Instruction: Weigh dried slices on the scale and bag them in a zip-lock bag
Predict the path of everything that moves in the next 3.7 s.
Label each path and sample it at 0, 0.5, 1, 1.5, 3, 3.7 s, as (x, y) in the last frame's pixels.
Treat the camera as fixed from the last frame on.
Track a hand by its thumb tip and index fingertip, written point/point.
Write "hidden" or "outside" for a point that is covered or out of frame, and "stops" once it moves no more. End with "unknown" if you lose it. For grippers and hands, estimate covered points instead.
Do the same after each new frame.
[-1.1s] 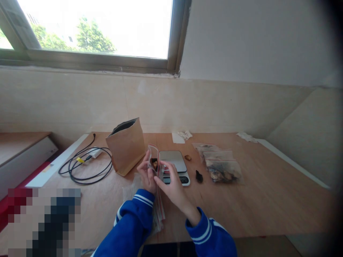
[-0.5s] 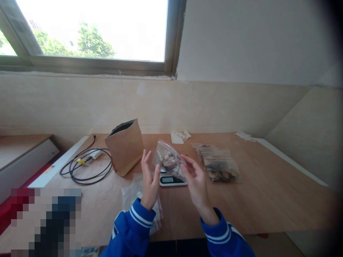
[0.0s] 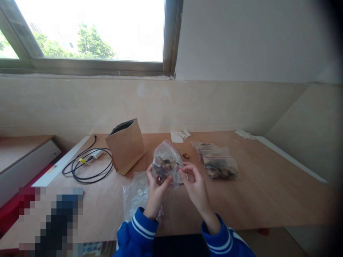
clear zip-lock bag of dried slices: (167, 163) (167, 174) (178, 183) (181, 191) stops
left hand: (171, 175)/(156, 163) (172, 183)/(166, 174) (165, 185)/(165, 175) (167, 176)/(169, 179) (162, 178)/(163, 179) (162, 178)/(163, 179)
right hand: (181, 171)/(183, 172) (187, 173)/(186, 171) (197, 171)/(194, 168) (200, 173)/(193, 173) (200, 179)/(197, 177) (200, 179)/(196, 178)

